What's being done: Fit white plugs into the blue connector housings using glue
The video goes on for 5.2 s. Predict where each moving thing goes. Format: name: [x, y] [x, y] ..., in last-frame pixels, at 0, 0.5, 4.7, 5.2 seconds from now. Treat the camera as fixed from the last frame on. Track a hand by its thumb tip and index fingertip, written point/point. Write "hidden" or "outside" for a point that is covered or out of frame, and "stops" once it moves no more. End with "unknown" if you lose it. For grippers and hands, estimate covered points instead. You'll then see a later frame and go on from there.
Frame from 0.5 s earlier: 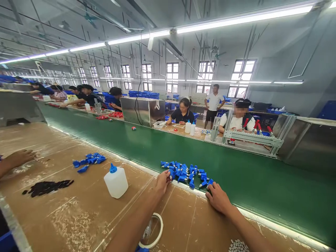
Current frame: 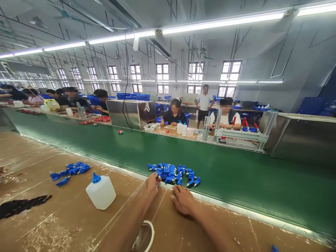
blue connector housing: [158, 176] [167, 209] outside outside
left hand: [156, 168]/[157, 169] [165, 206]/[166, 201] outside outside
right hand: [171, 200]/[170, 191] [231, 222]/[229, 232] unknown

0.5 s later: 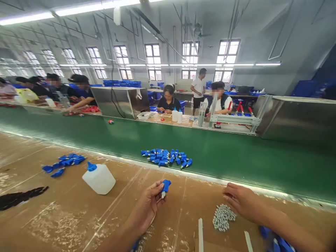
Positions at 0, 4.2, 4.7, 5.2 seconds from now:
blue connector housing: [165, 187] outside outside outside
left hand: [164, 185]/[164, 181] outside outside outside

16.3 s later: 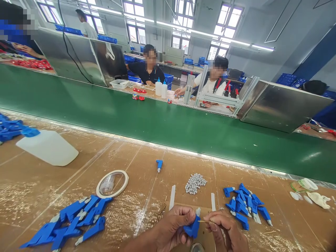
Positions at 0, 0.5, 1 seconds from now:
blue connector housing: [193, 225] [193, 227] [189, 210]
left hand: [196, 213]/[188, 228] [196, 212]/[189, 229] [191, 199]/[189, 209]

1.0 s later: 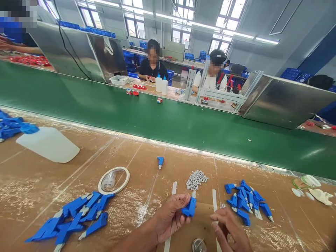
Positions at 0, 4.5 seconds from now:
blue connector housing: [191, 206] [155, 162]
left hand: [193, 195]/[191, 204] [160, 161]/[161, 162]
right hand: [211, 215]/[207, 214] [267, 202]/[259, 199]

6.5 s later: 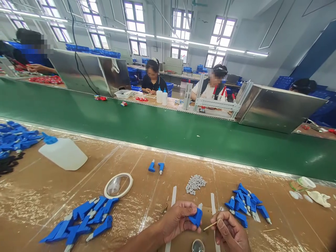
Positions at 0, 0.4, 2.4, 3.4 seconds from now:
blue connector housing: [197, 216] [197, 218] [189, 210] [185, 194]
thin wooden glue stick: hidden [209, 213] [222, 233] hidden
left hand: [199, 209]/[197, 216] [199, 209]/[197, 216] [191, 201]/[191, 207] [185, 189]/[183, 189]

